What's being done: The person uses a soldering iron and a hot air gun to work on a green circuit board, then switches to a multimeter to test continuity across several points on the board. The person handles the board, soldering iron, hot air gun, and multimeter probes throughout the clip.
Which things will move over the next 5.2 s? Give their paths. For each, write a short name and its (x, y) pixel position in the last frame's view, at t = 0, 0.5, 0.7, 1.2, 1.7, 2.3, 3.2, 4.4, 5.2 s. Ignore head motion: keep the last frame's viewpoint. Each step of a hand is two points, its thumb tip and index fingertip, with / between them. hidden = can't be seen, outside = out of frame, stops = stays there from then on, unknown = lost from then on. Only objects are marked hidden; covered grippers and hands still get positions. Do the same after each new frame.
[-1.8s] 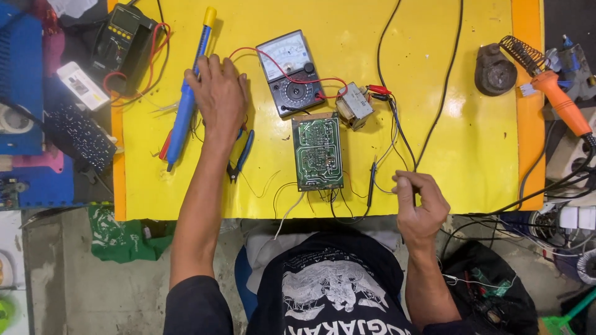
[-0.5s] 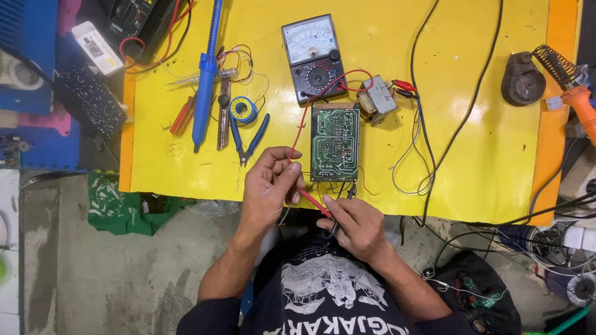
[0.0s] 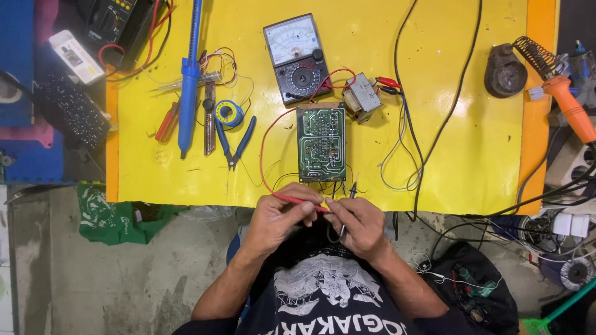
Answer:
red multimeter probe: (302, 202) (282, 175) (278, 167) (269, 125) (278, 137) (269, 145) (282, 185) (268, 167) (270, 170)
black multimeter probe: (349, 203) (397, 183) (387, 172) (358, 153) (359, 163) (358, 167) (365, 140) (366, 160) (332, 193)
left hand: (312, 205)/(318, 200) (297, 179)/(295, 166) (293, 169)/(291, 158) (281, 125)/(284, 117) (282, 138)/(286, 130) (280, 144)/(282, 137) (294, 186)/(296, 179) (281, 169)/(284, 166) (284, 171)/(287, 168)
right hand: (327, 213)/(328, 202) (396, 200)/(405, 159) (385, 184)/(384, 156) (350, 149)/(353, 133) (352, 165)/(356, 146) (350, 168)/(352, 152) (345, 145)/(354, 119) (345, 161)/(358, 147) (319, 186)/(324, 175)

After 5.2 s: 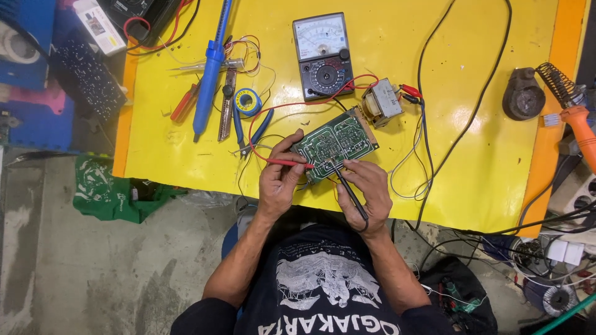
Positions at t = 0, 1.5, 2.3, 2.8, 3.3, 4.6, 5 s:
green circuit board: (334, 145) (335, 145) (335, 144) (337, 144) (334, 143) (325, 138) (325, 137)
red multimeter probe: (289, 163) (289, 165) (293, 162) (294, 161) (291, 157) (246, 134) (312, 156)
black multimeter probe: (350, 193) (349, 192) (348, 191) (349, 192) (384, 170) (420, 178) (365, 182)
left hand: (303, 165)/(306, 162) (302, 167)/(306, 163) (308, 162)/(309, 155) (308, 161)/(310, 156) (303, 156)/(306, 152) (259, 136)/(260, 130) (330, 154)/(325, 149)
right hand: (336, 184)/(342, 173) (334, 184)/(338, 175) (333, 183)/(338, 174) (334, 184)/(338, 175) (370, 159)/(372, 150) (411, 165)/(418, 155) (352, 170)/(355, 161)

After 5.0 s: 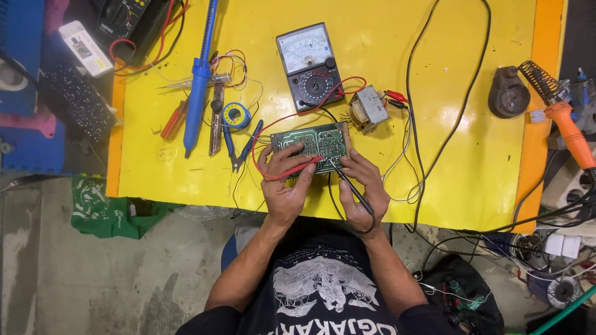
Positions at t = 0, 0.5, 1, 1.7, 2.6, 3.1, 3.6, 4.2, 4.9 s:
red multimeter probe: (300, 167) (310, 175) (311, 175) stops
left hand: (317, 165)/(312, 161) (323, 170)/(321, 165) stops

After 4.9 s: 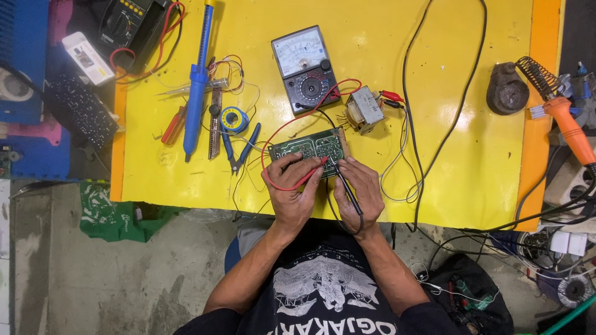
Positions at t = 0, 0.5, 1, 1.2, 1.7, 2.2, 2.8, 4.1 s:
red multimeter probe: (309, 173) (309, 174) (310, 173) (310, 173) (301, 176) (294, 175) (282, 166) (287, 178)
black multimeter probe: (349, 191) (349, 191) (349, 191) (349, 191) (363, 193) (368, 192) (357, 177) (354, 179)
left hand: (319, 169)/(318, 163) (321, 169)/(320, 163) (322, 168)/(320, 163) (322, 169)/(320, 163) (314, 171)/(313, 167) (309, 171)/(307, 169) (279, 157)/(285, 146) (285, 164)/(289, 152)
right hand: (336, 176)/(338, 169) (336, 176)/(338, 169) (336, 176)/(338, 169) (336, 177)/(338, 170) (348, 181)/(350, 173) (354, 179)/(357, 168) (329, 173)/(346, 146) (329, 175)/(346, 154)

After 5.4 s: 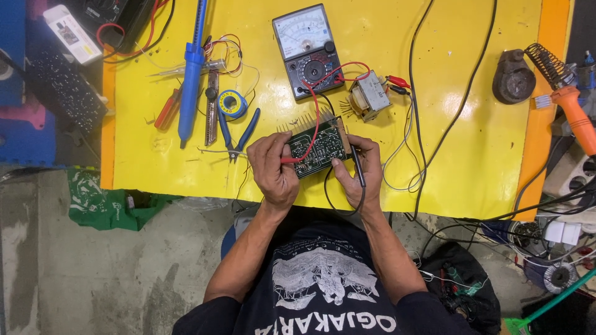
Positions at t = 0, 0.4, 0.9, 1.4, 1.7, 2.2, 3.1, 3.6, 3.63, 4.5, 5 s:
green circuit board: (313, 148) (313, 148) (313, 147) (313, 147) (313, 147) (312, 147) (304, 144) (303, 140) stops
red multimeter probe: (290, 160) (288, 159) (287, 156) (287, 156) (287, 156) (288, 157) (287, 166) (300, 183) (299, 182) (303, 180) (303, 179)
black multimeter probe: (358, 166) (356, 166) (357, 165) (358, 165) (358, 165) (358, 165) (354, 169) (354, 170) (353, 170) (357, 184) (357, 184)
left hand: (286, 147)/(289, 134) (286, 147)/(288, 134) (285, 145)/(287, 132) (286, 144)/(288, 131) (286, 145)/(289, 132) (286, 145)/(288, 132) (319, 163)/(315, 155) (323, 168)/(324, 161) (323, 168)/(323, 161) (328, 165)/(327, 159) (328, 165)/(327, 160)
right hand: (332, 161)/(350, 140) (331, 162)/(349, 142) (333, 160)/(349, 142) (333, 159)/(350, 141) (332, 159)/(350, 141) (332, 159)/(351, 141) (329, 161)/(349, 143) (330, 163)/(349, 144) (330, 163)/(349, 144) (341, 172)/(344, 164) (339, 169)/(340, 163)

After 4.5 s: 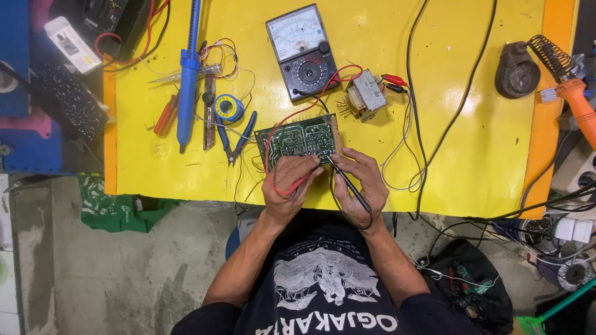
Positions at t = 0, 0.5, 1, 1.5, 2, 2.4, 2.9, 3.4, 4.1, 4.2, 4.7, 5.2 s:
red multimeter probe: (298, 183) (298, 183) (298, 183) (298, 183) (296, 182) (296, 182) (294, 179) (293, 167) (298, 166) stops
left hand: (323, 168)/(321, 162) (322, 168)/(321, 163) (322, 168)/(321, 163) (322, 167)/(321, 163) (320, 168)/(319, 164) (319, 167)/(319, 164) (319, 166)/(317, 161) (315, 162)/(311, 156) (321, 160)/(317, 158) stops

